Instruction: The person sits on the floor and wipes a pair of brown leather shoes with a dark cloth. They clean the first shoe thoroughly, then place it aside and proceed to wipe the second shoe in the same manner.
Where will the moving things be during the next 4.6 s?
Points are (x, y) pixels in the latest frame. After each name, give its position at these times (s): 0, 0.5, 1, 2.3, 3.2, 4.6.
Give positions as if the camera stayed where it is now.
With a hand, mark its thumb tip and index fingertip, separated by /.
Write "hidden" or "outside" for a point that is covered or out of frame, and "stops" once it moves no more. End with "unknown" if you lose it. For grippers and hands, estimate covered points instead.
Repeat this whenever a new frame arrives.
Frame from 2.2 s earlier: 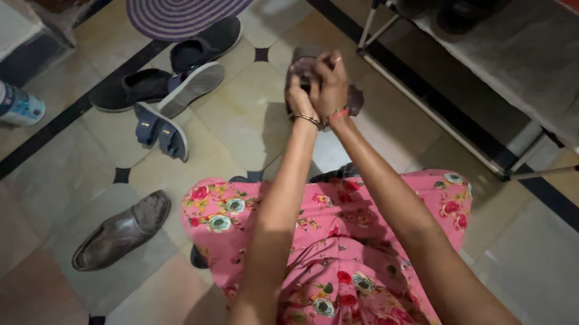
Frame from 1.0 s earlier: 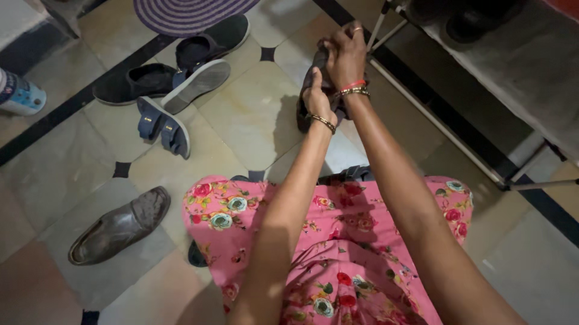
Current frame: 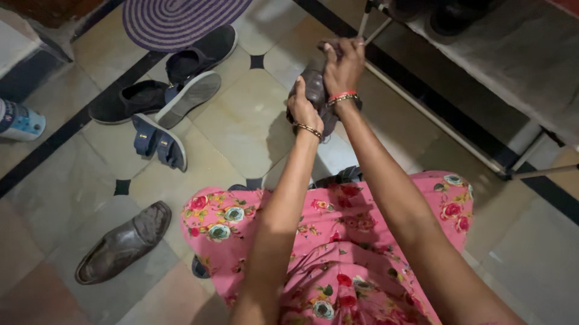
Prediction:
brown leather shoe: (313, 86) (302, 74) (303, 74) (290, 78) (291, 96) (290, 101)
dark purple-brown cloth: (333, 110) (350, 104) (352, 104) (350, 100) (349, 103) (345, 103)
left hand: (298, 76)/(308, 76) (283, 72)/(297, 73) (289, 75)/(301, 71) (269, 80)/(284, 72) (264, 95)/(269, 87) (280, 92)/(278, 90)
right hand: (328, 46)/(329, 44) (305, 85)/(314, 76) (316, 64)/(323, 52) (304, 71)/(308, 64) (318, 106)/(323, 98) (325, 113)/(329, 107)

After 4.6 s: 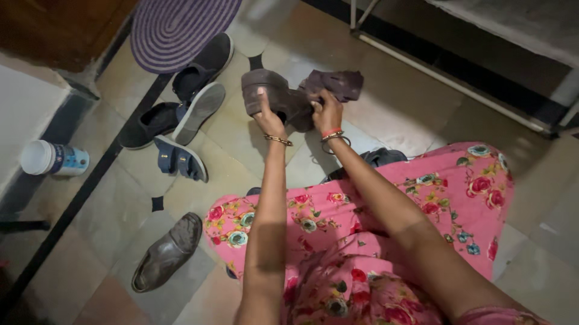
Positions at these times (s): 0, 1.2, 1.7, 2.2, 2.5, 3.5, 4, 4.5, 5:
brown leather shoe: (275, 97) (265, 103) (297, 123) (303, 123) (302, 122) (295, 125) (297, 120) stops
dark purple-brown cloth: (333, 87) (334, 91) (338, 87) (363, 95) (363, 96) (351, 92) (347, 97) (357, 94) (357, 94)
left hand: (261, 92)/(261, 89) (269, 100)/(256, 104) (280, 115)/(283, 120) (306, 114)/(305, 114) (316, 128)/(308, 135) (315, 135)/(311, 132) (311, 133)/(311, 128) (315, 135)/(308, 137) (315, 133)/(309, 132)
right hand: (315, 101)/(317, 94) (314, 123)/(318, 114) (364, 72)/(372, 68) (327, 102)/(330, 88) (327, 106)/(321, 90) (312, 102)/(302, 97) (300, 129)/(288, 124) (322, 96)/(316, 91) (319, 113)/(314, 106)

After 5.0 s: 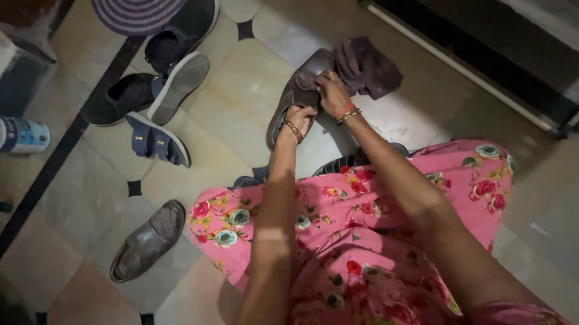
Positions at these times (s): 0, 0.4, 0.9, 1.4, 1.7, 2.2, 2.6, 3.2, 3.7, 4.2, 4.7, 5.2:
brown leather shoe: (299, 94) (296, 95) (292, 96) (293, 109) (291, 106) (287, 110) (293, 111) (296, 108) (286, 108) (296, 117) (285, 98) (277, 92)
dark purple-brown cloth: (365, 69) (362, 78) (353, 69) (350, 80) (367, 75) (337, 86) (352, 80) (341, 82) (333, 96) (336, 86) stops
left hand: (315, 110)/(309, 108) (310, 107)/(306, 108) (315, 106)/(312, 110) (321, 113)/(310, 115) (316, 94)/(316, 106) (282, 94)/(293, 85) (288, 97)/(295, 86) (299, 90)/(306, 84) (296, 87)/(308, 85) (300, 96)/(309, 90) (303, 84)/(315, 89) (309, 86)/(300, 85)
right hand: (320, 88)/(315, 81) (321, 89)/(317, 82) (326, 84)/(330, 69) (325, 99)/(325, 88) (326, 77)/(325, 72) (303, 119)/(303, 115) (301, 88)/(302, 87) (318, 97)/(312, 84) (303, 111)/(306, 91) (299, 86)/(301, 85) (302, 116)/(310, 96) (317, 120)/(322, 116)

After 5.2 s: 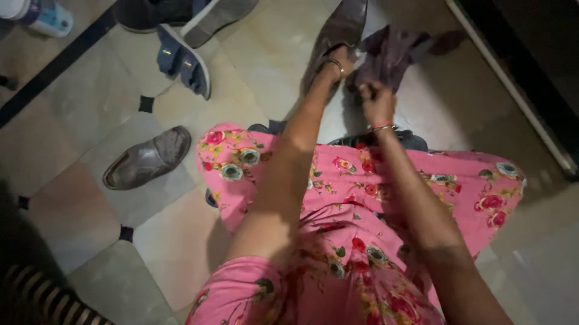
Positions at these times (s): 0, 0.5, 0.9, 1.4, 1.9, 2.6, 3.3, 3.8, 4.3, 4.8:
brown leather shoe: (147, 159) (147, 159) (156, 167) (139, 117) (362, 4) (384, 52) (382, 54) (384, 56) (385, 54) (390, 53)
dark purple-brown cloth: (394, 56) (408, 38) (413, 48) (467, 58) (537, 80) (498, 78) (484, 86) (490, 93) (491, 86) (495, 94)
left hand: (363, 51)/(351, 48) (166, 85)/(157, 77) (160, 149)/(136, 152) (105, 101)/(110, 110) outside (393, 76)/(374, 52) (392, 94)/(378, 80) (388, 93)/(378, 81) (392, 92)/(382, 77) (399, 90)/(394, 73)
right hand: (363, 87)/(368, 85) (399, 70)/(414, 57) (375, 90)/(378, 65) (467, 92)/(471, 79) outside/(577, 55) (424, 34)/(427, 32) (401, 24)/(399, 10) (401, 65)/(398, 50) (404, 30)/(412, 6) (398, 36)/(421, 13)

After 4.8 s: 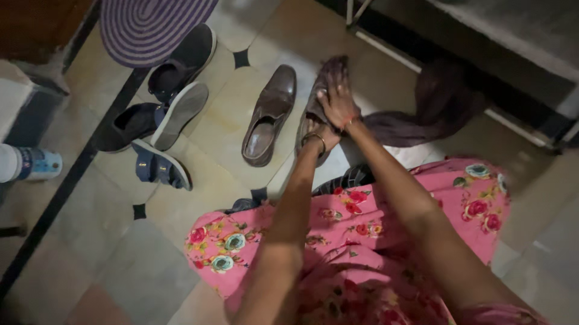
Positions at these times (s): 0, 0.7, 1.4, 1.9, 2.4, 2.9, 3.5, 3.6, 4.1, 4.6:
brown leather shoe: (318, 109) (318, 110) (315, 110) (317, 106) (319, 107) (321, 106) (326, 102) (326, 106) (331, 119) (333, 116)
dark purple-brown cloth: (422, 116) (420, 121) (417, 127) (411, 119) (402, 120) (415, 112) (401, 123) (414, 120) (412, 110) (404, 133)
left hand: (341, 134)/(333, 120) (335, 135)/(327, 132) (341, 134)/(329, 116) (342, 136)/(335, 130) (342, 131)/(339, 119) (344, 132)/(338, 126) (347, 126)/(345, 119) (347, 128)/(344, 123) (344, 134)/(340, 130) (332, 129)/(323, 122)
right hand: (319, 94)/(331, 70) (325, 107)/(332, 87) (330, 109)/(327, 94) (322, 74)/(317, 62) (306, 111)/(304, 107) (328, 78)/(316, 70) (304, 142)/(300, 133) (316, 134)/(320, 128) (323, 124)/(305, 118) (313, 149)/(300, 146)

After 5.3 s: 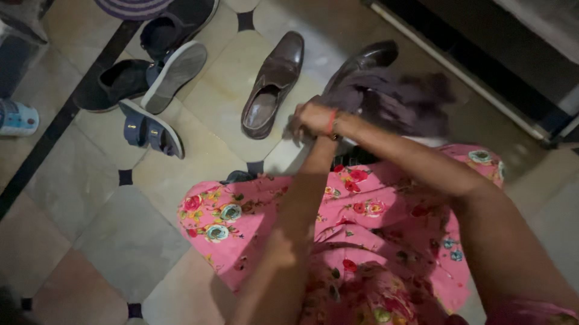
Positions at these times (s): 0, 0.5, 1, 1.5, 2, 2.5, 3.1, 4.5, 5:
brown leather shoe: (348, 77) (341, 91) (345, 89) (350, 77) (341, 92) (350, 76) (339, 90) (335, 90) (339, 86)
dark purple-brown cloth: (391, 103) (402, 99) (405, 100) (388, 104) (413, 98) (384, 105) (400, 111) (411, 104) (419, 109)
left hand: (348, 112)/(340, 107) (357, 110)/(346, 108) (357, 110)/(359, 101) (352, 113)/(350, 110) (349, 120)/(345, 120) (348, 112)/(346, 109) (359, 110)/(348, 107) (354, 112)/(337, 118) (357, 107)/(337, 110)
right hand: (306, 129)/(296, 129) (342, 99)/(324, 96) (334, 102)/(319, 99) (311, 127)/(303, 124) (344, 92)/(326, 87) (307, 130)/(303, 129) (376, 64)/(358, 54) (353, 72)/(341, 67) (378, 50)/(375, 34)

